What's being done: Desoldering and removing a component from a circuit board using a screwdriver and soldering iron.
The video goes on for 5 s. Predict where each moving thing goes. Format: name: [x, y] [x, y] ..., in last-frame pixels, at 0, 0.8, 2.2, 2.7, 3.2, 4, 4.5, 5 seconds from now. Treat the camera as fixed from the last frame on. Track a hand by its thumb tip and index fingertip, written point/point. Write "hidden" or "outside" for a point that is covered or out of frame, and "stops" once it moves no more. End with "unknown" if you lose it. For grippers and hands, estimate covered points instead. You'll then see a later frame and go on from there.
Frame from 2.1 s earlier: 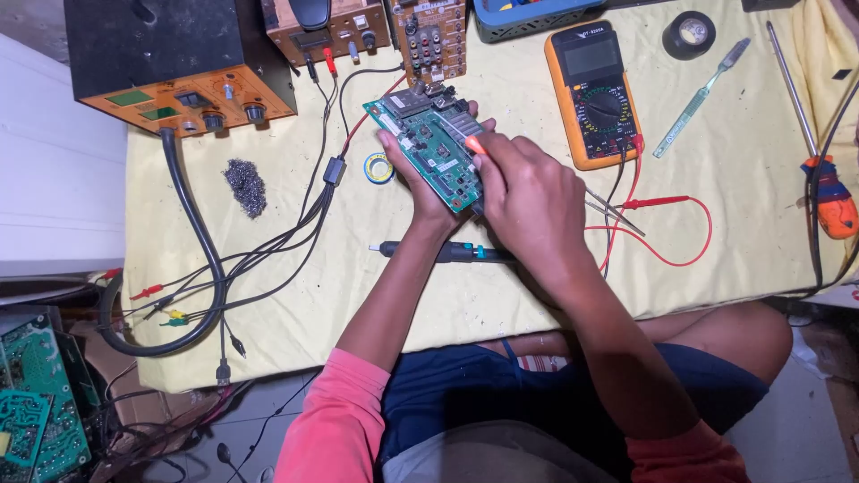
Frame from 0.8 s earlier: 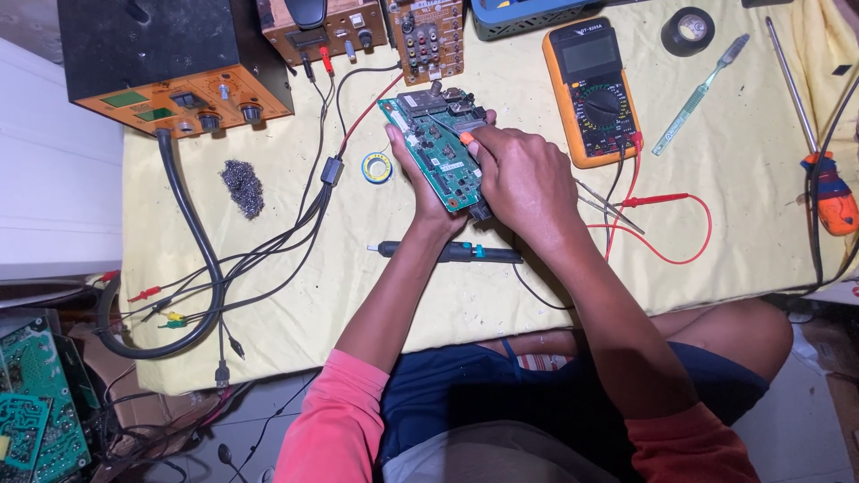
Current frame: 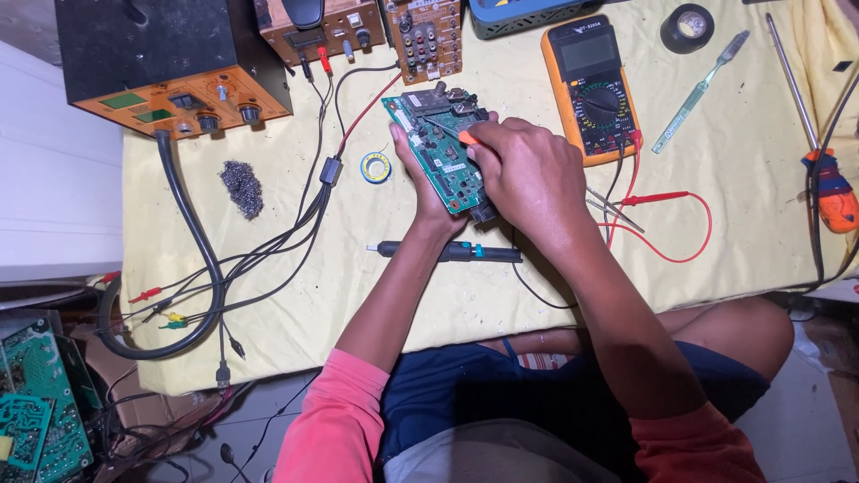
small orange screwdriver: [467, 137] [462, 138] [450, 150] [452, 148] [480, 140] [478, 139] [473, 140] [470, 139]
right hand: [479, 144]/[468, 134] [473, 148]/[463, 141] [459, 158]/[453, 152] [466, 152]/[464, 156] [490, 146]/[483, 143] [488, 141]/[482, 142] [483, 143]/[476, 136] [478, 146]/[472, 136]

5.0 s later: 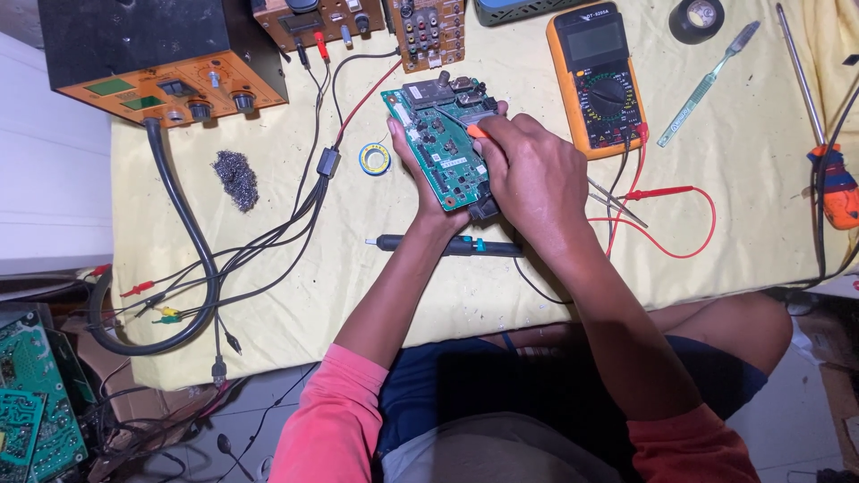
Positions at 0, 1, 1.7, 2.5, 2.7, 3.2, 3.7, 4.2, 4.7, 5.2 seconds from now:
green circuit board with heatsink: [447, 142] [486, 159] [480, 157] [478, 158] [465, 151] [466, 152] [475, 158] [486, 159] [495, 161] [511, 146]
small orange screwdriver: [475, 130] [481, 100] [604, 2] [621, 96] [611, 100] [618, 100] [551, 125] [550, 132] [551, 149] [581, 140]
small metal tuner module: [427, 91] [486, 89] [571, 28] [598, 111] [585, 118] [588, 118] [541, 144] [539, 148] hidden hidden
left hand: [384, 101]/[464, 84] [439, 116]/[517, 110] [415, 119]/[532, 107] [412, 106]/[542, 105] [409, 106]/[536, 99] [402, 125]/[517, 102] [411, 158]/[497, 118] [448, 178]/[488, 113] [455, 196]/[515, 91] [527, 221]/[522, 90]
right hand: [484, 138]/[477, 127] [480, 117]/[476, 73] [565, 38]/[570, 36] [618, 105]/[584, 94] [610, 115]/[577, 101] [611, 134]/[581, 103] [528, 159]/[533, 130] [528, 161]/[540, 136] [497, 166]/[503, 151] [539, 170]/[535, 167]

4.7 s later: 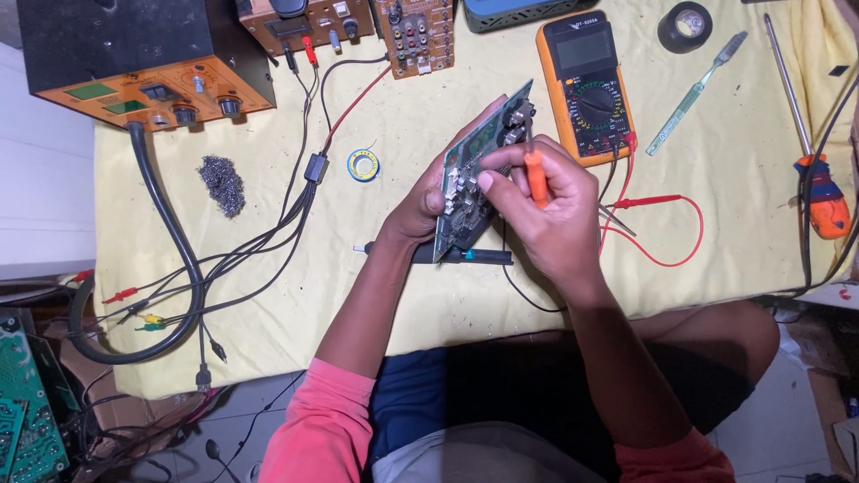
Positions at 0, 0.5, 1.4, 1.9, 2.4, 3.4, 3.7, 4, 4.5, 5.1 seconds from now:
green circuit board with heatsink: [479, 172] [494, 158] [490, 146] [484, 151] [462, 128] [408, 138] [416, 140] stops
small orange screwdriver: [534, 161] [564, 152] [568, 154] [566, 156] [574, 137] [576, 142] [592, 157] [594, 157] [594, 161] [592, 165]
small metal tuner module: hidden hidden hidden hidden [516, 155] [550, 147] [566, 162] [567, 160] [568, 164] [566, 172]
left hand: [438, 207]/[501, 101] [510, 233]/[505, 101] [535, 234]/[510, 106] [542, 231]/[520, 116] [497, 208]/[445, 80] [352, 107]/[431, 85] [363, 109]/[442, 86] [367, 110]/[449, 91] stops
right hand: [480, 178]/[486, 162] [523, 181]/[519, 178] [543, 181]/[538, 184] [546, 183]/[526, 179] [544, 155]/[527, 164] [567, 162]/[540, 162] [581, 178]/[539, 168] [586, 176]/[538, 165] [585, 179]/[536, 172] [586, 182]/[534, 176]

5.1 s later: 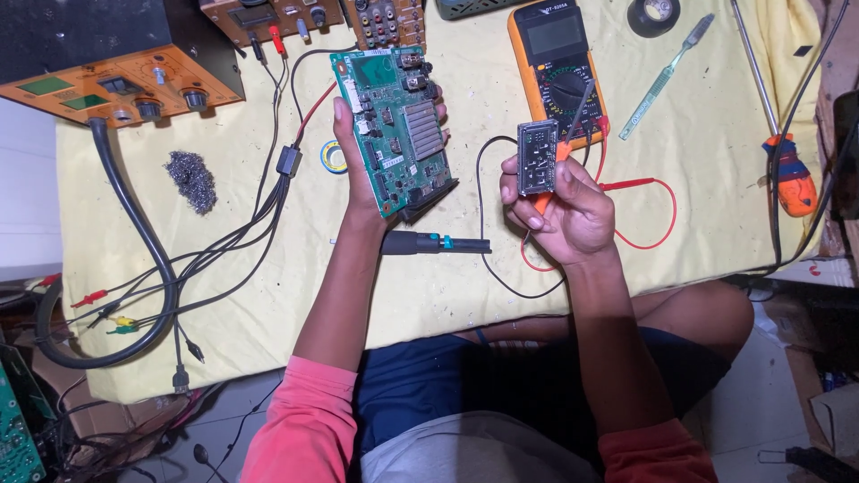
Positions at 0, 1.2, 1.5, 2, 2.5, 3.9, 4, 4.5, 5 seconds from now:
small orange screwdriver: [562, 149] [581, 148] [574, 143] [578, 137] [568, 144] [499, 117] [494, 115] [490, 120] [510, 131]
small metal tuner module: [537, 157] [550, 165] [530, 166] [522, 152] [512, 152] [472, 123] [468, 121] stops
left hand: [335, 98]/[418, 81] [335, 97]/[418, 80] [335, 96]/[420, 81] [335, 95]/[422, 80] [333, 94]/[413, 77] [364, 120]/[313, 86] [374, 122]/[325, 89] [393, 117]/[366, 85] [455, 127]/[448, 101]
right hand: [557, 166]/[507, 163] [574, 174]/[521, 169] [549, 192]/[523, 153] [518, 180]/[529, 137] [529, 173]/[514, 139] [472, 138]/[485, 117] [468, 139]/[481, 112] [447, 145]/[464, 107] [480, 139]/[502, 99]

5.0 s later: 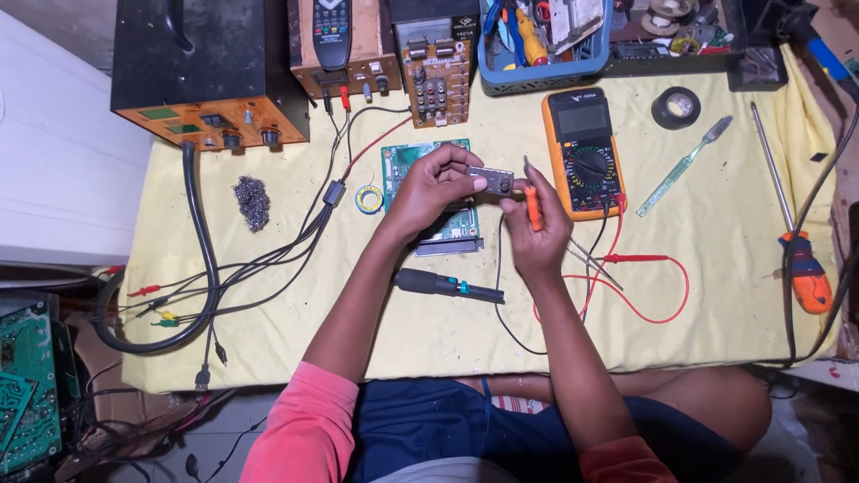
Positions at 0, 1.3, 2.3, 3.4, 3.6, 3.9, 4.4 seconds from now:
green circuit board with heatsink: [432, 196] [432, 196] [432, 196] [432, 196] [431, 199] [435, 198] [434, 170]
small orange screwdriver: [532, 196] [506, 179] [503, 176] stops
small metal tuner module: [490, 181] [471, 92] [447, 200] [504, 201] [503, 201] [507, 201] [512, 199]
left hand: [484, 187]/[480, 164] [446, 72]/[482, 106] [455, 214]/[444, 186] [450, 167]/[445, 139] [447, 165]/[448, 142] [452, 164]/[455, 136] [451, 140]/[445, 100]
right hand: [504, 199]/[527, 168] [504, 190]/[503, 168] [507, 196]/[510, 177] [526, 198]/[517, 183] [525, 197]/[515, 184] [529, 195]/[519, 182] [536, 197]/[525, 184]

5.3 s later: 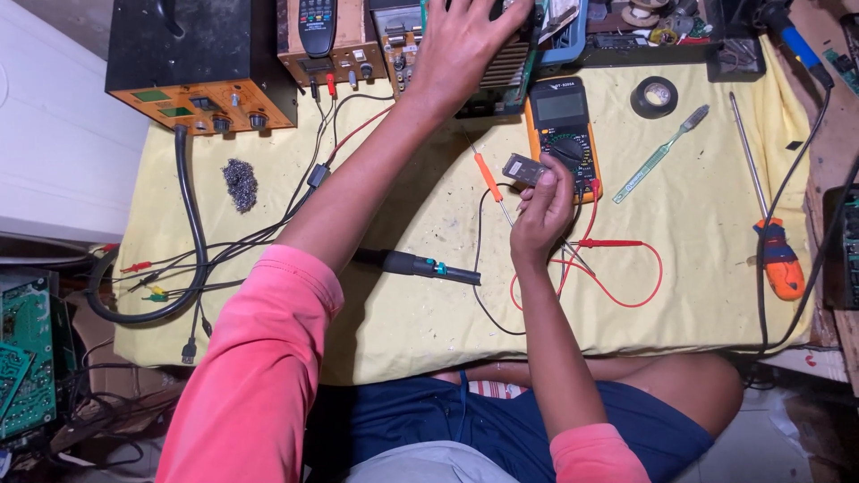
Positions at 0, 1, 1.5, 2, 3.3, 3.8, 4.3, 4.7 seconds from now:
green circuit board with heatsink: [483, 54] hidden hidden [499, 64] stops
small metal tuner module: [525, 170] [520, 162] [516, 167] [486, 167] [428, 159] [454, 181] stops
orange digital multimeter: [564, 138] [607, 141] stops
right hand: [552, 176]/[543, 159] [542, 163]/[534, 149] [542, 166]/[530, 147] [496, 182]/[517, 145] [487, 179]/[480, 168] [474, 188]/[476, 170] [477, 186]/[473, 173] [469, 195]/[475, 175]

